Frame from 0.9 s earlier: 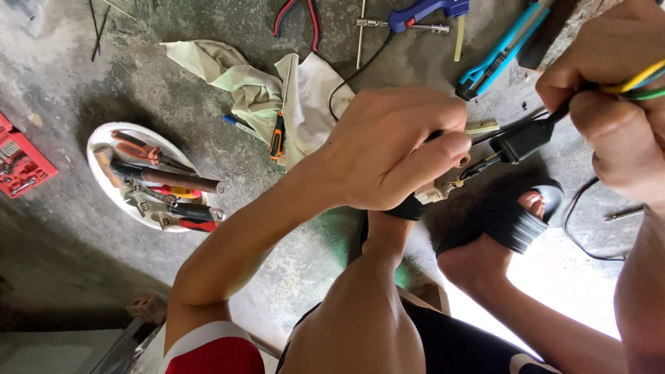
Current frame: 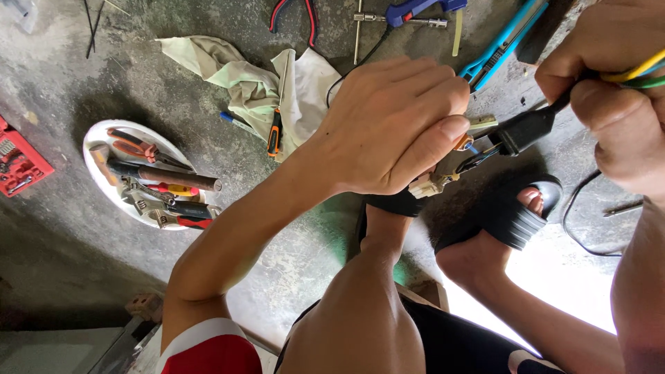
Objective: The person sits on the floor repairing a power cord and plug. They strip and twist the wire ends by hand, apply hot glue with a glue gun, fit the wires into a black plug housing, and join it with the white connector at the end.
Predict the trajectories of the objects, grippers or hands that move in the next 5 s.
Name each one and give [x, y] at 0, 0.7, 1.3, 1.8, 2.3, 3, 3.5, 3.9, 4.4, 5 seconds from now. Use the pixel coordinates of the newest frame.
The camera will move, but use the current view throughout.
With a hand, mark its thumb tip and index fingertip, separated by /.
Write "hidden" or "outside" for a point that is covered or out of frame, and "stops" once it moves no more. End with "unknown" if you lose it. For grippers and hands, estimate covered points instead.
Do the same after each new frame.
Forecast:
wire harness with black housing and white connector: [523, 131] [530, 135] [536, 136] [535, 134] [541, 137] [493, 120] [474, 135] [472, 140] [444, 134] [460, 146]
small torch lighter: [458, 139] [428, 123] [462, 142] [458, 142] [360, 106] [189, 44] stops
left hand: [462, 123]/[445, 120] [433, 118]/[409, 116] [453, 131]/[450, 122] [453, 133]/[447, 119] outside [402, 193]/[381, 163] [392, 183]/[372, 151] [397, 184]/[389, 158] [385, 167]/[363, 134] [385, 170]/[376, 144]
right hand: [587, 89]/[568, 105] [595, 99]/[578, 114] [602, 94]/[579, 109] [603, 94]/[577, 108] [610, 104]/[580, 111] [554, 79]/[548, 103] [538, 129]/[521, 120] [530, 129]/[519, 120] [494, 146]/[481, 112] [533, 149]/[535, 110]

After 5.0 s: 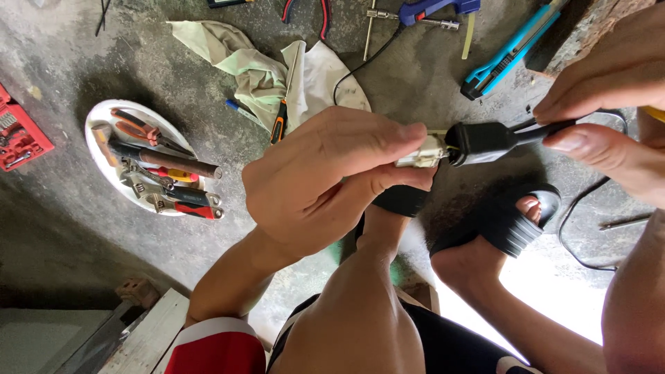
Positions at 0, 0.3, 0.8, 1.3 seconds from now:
wire harness with black housing and white connector: [480, 142] [473, 148] [461, 154] [444, 81]
left hand: [407, 159]/[405, 129] [424, 175]/[408, 133] [425, 178]/[407, 141] [410, 140]/[403, 62]
right hand: [547, 153]/[553, 115] [530, 159]/[530, 122] [519, 158]/[518, 122] [521, 92]/[522, 77]

